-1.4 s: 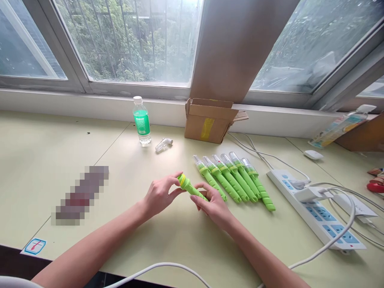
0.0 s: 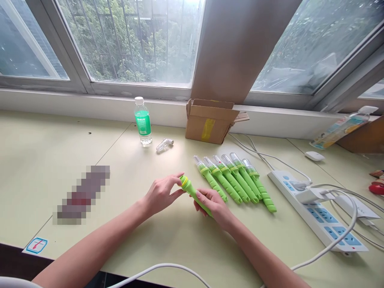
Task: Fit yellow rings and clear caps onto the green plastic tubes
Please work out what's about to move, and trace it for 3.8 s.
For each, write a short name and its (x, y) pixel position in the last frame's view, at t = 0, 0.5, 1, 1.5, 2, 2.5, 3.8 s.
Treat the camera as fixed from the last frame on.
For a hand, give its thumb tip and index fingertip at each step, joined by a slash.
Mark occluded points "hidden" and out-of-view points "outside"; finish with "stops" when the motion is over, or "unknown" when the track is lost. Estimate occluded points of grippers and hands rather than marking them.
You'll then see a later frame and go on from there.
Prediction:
right hand: (195, 193)/(194, 204) (193, 194)/(192, 199) (193, 197)/(192, 196) (194, 193)/(189, 198) (193, 196)/(190, 195) stops

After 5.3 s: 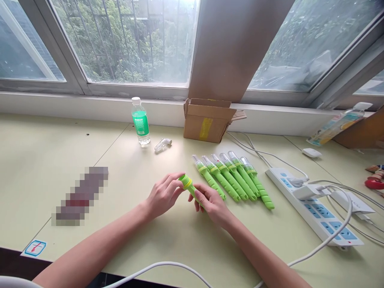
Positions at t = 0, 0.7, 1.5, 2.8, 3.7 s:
left hand: (183, 189)/(183, 188) (183, 190)/(185, 187) (186, 194)/(184, 189) (178, 174)/(178, 165) (167, 146)/(170, 142)
right hand: (194, 191)/(190, 194) (191, 196)/(192, 193) (193, 192)/(191, 204) (197, 185)/(191, 195) (196, 186)/(191, 196)

